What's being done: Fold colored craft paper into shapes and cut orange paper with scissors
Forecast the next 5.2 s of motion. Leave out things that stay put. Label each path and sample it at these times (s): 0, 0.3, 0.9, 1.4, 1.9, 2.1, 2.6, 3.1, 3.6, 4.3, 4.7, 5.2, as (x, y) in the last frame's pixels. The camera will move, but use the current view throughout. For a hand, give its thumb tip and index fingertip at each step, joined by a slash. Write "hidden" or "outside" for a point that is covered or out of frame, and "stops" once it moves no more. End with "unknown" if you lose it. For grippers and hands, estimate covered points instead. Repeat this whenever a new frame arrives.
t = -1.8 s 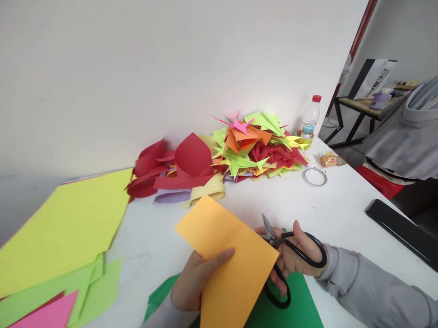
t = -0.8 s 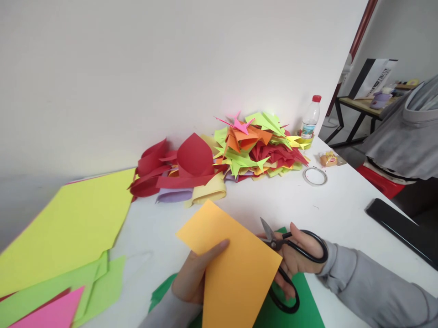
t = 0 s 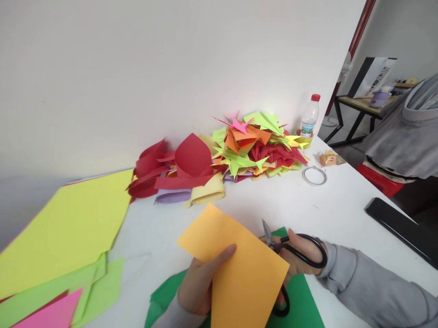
orange paper sheet: (240, 265) (240, 265) (238, 264) (237, 264) (240, 265) (240, 265) (241, 265) (246, 268) (244, 267) (247, 270) (252, 274) (257, 275)
black-handled scissors: (286, 254) (286, 252) (285, 250) (286, 250) (287, 249) stops
right hand: (283, 225)/(252, 255) (284, 225)/(255, 250) (287, 216)/(252, 241) (288, 217)/(253, 241) (288, 225)/(253, 248) (290, 223)/(252, 245) (290, 226)/(253, 245) (290, 228)/(250, 250) (293, 223)/(250, 238) (292, 222)/(253, 243) (290, 224)/(251, 246) (290, 224)/(250, 246)

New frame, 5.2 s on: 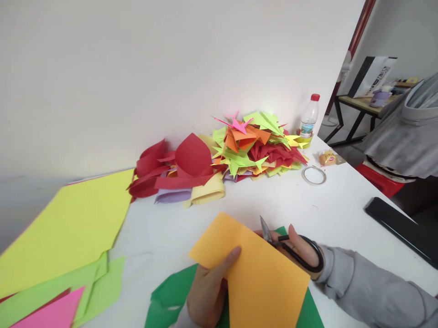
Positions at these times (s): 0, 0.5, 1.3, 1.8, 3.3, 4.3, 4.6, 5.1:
orange paper sheet: (256, 273) (255, 273) (252, 273) (259, 277) (259, 280) stops

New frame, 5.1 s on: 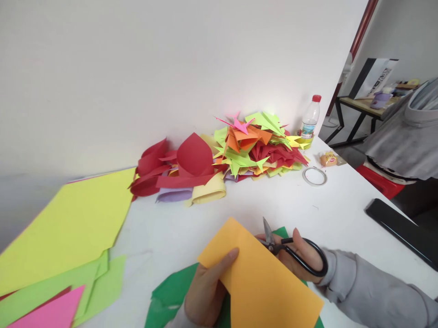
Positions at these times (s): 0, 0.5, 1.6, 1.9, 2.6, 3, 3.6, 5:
orange paper sheet: (260, 281) (265, 284) (264, 288) (263, 286) (265, 287) (268, 287) (265, 288) (268, 294)
left hand: (244, 248)/(248, 236) (249, 252)/(250, 233) (241, 248)/(245, 244) (244, 247)/(249, 243) (245, 249)/(253, 241) (249, 251)/(255, 242) (245, 251)/(251, 236) (233, 247)/(245, 243)
right hand: (293, 228)/(251, 247) (292, 228)/(252, 251) (289, 229)/(250, 258) (289, 230)/(252, 255) (289, 232)/(250, 255) (287, 231)/(249, 252) (291, 227)/(248, 244) (289, 234)/(246, 255)

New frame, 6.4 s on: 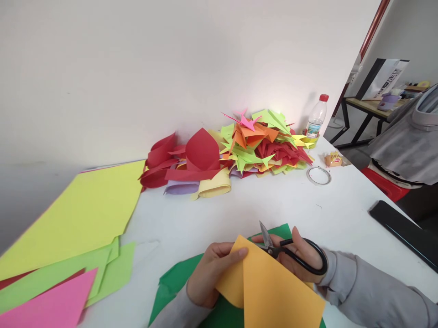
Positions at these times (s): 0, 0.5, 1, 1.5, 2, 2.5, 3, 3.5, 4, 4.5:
left hand: (251, 248)/(259, 249) (255, 252)/(262, 254) (254, 252)/(260, 256) (256, 253)/(259, 264) (255, 253)/(259, 263) (252, 247)/(256, 255) (254, 249)/(258, 260) (252, 247)/(260, 251) (251, 248)/(257, 254) (257, 255)/(262, 262)
right hand: (292, 225)/(251, 247) (291, 227)/(248, 252) (292, 227)/(250, 248) (292, 225)/(249, 247) (291, 225)/(248, 250) (290, 229)/(245, 251) (289, 232)/(247, 255) (292, 227)/(245, 251) stops

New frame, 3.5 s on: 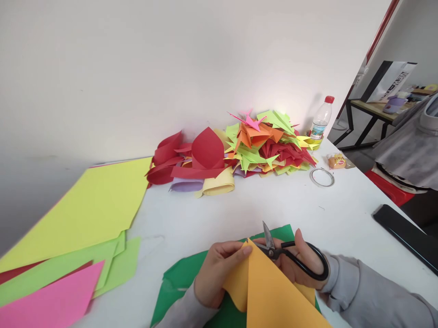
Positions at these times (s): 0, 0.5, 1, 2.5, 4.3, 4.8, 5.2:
orange paper sheet: (271, 294) (270, 294) (273, 294) (273, 295) (211, 228) (226, 214) (233, 208)
black-handled scissors: (287, 253) (287, 254) (287, 253) (286, 252) (305, 227) (305, 233) (303, 232)
left hand: (256, 246)/(262, 250) (255, 247)/(260, 254) (260, 255)/(265, 262) (257, 251)/(263, 256) (204, 282)/(234, 262) unknown
right hand: (296, 228)/(248, 250) (296, 229)/(248, 252) (295, 231)/(248, 250) (295, 228)/(244, 247) (313, 210)/(290, 220) (314, 227)/(276, 212) (311, 218)/(276, 216)

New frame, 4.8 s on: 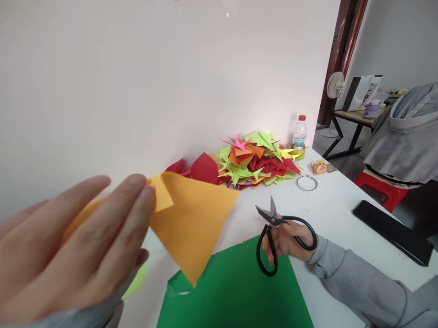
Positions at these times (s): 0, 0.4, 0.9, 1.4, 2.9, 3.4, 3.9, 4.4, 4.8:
orange paper sheet: (211, 222) (220, 218) (228, 214) (224, 213) (225, 207) (231, 207) (232, 207) (227, 206) (225, 206)
black-handled scissors: (280, 232) (279, 232) (278, 232) (272, 269) (275, 264) (277, 247) (280, 238) stops
right hand: (283, 224)/(258, 218) (282, 218)/(258, 221) (274, 213)/(263, 245) (271, 236)/(250, 298) (281, 235)/(255, 261) (283, 223)/(261, 246) (283, 216)/(266, 243) stops

